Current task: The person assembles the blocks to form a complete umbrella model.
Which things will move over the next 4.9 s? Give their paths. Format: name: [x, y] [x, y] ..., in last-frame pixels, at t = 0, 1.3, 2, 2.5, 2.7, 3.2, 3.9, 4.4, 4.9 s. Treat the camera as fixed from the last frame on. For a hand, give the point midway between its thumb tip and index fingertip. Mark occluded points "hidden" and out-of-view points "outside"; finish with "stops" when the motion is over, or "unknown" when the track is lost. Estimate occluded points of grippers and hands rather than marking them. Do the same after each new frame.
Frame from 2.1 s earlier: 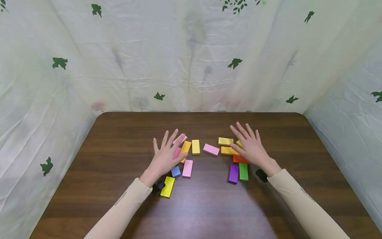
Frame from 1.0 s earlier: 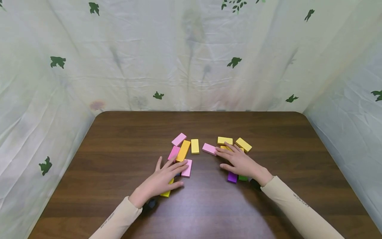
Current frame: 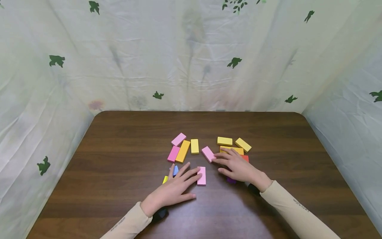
light pink block: [202, 176] hidden [212, 175] stops
right hand: [210, 165] [209, 167] [215, 156] [219, 148] [219, 147] [218, 146] [216, 145] stops

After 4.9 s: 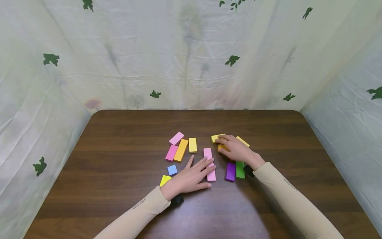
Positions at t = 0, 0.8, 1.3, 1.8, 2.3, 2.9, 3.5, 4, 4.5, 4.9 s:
pale yellow block: [218, 138] [214, 139] [211, 139] [208, 141] stops
right hand: [212, 145] [208, 146] [206, 147] [204, 148] [204, 149] [204, 149] [205, 149] [206, 148] [207, 148] [211, 146]

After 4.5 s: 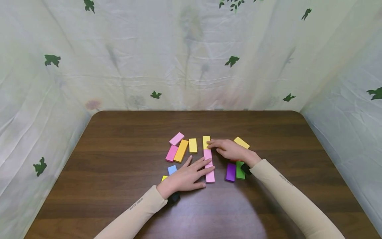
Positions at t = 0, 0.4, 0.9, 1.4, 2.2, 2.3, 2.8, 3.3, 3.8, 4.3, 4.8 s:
long orange block: [224, 149] [224, 149] [224, 149] [229, 149] [230, 149] [230, 148] [227, 144] [224, 139] [221, 136] [219, 134] [216, 135]
right hand: [207, 148] [212, 147] [218, 148] [221, 151] [223, 150] [223, 149] [221, 146] [218, 139] [215, 136] [214, 134] [211, 134]

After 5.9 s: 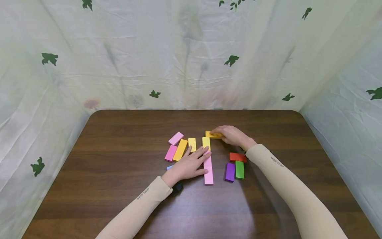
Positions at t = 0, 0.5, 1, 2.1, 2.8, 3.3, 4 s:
long orange block: [180, 150] [180, 150] [180, 150] [179, 152] [180, 152] [183, 148] [190, 135]

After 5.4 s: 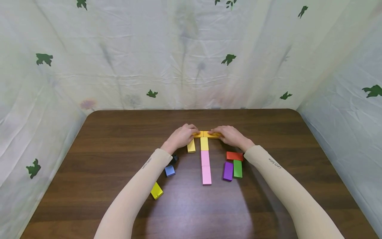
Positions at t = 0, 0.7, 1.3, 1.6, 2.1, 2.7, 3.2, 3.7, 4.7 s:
pale yellow block: hidden hidden hidden hidden hidden [240, 144] [240, 144] [240, 141] [233, 136]
left hand: [192, 134] [191, 137] [192, 137] [192, 138] [196, 141] stops
right hand: [209, 134] [208, 134] [208, 134] [209, 134] [208, 134] [215, 132] [226, 137] [231, 142] [226, 135]

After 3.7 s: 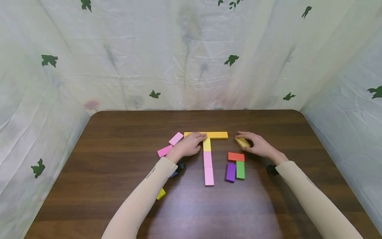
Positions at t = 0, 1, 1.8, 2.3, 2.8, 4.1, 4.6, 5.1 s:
pale yellow block: [242, 142] [236, 137] [232, 131] [230, 130] hidden [230, 130] stops
right hand: [234, 142] [228, 136] [224, 131] [222, 130] unknown

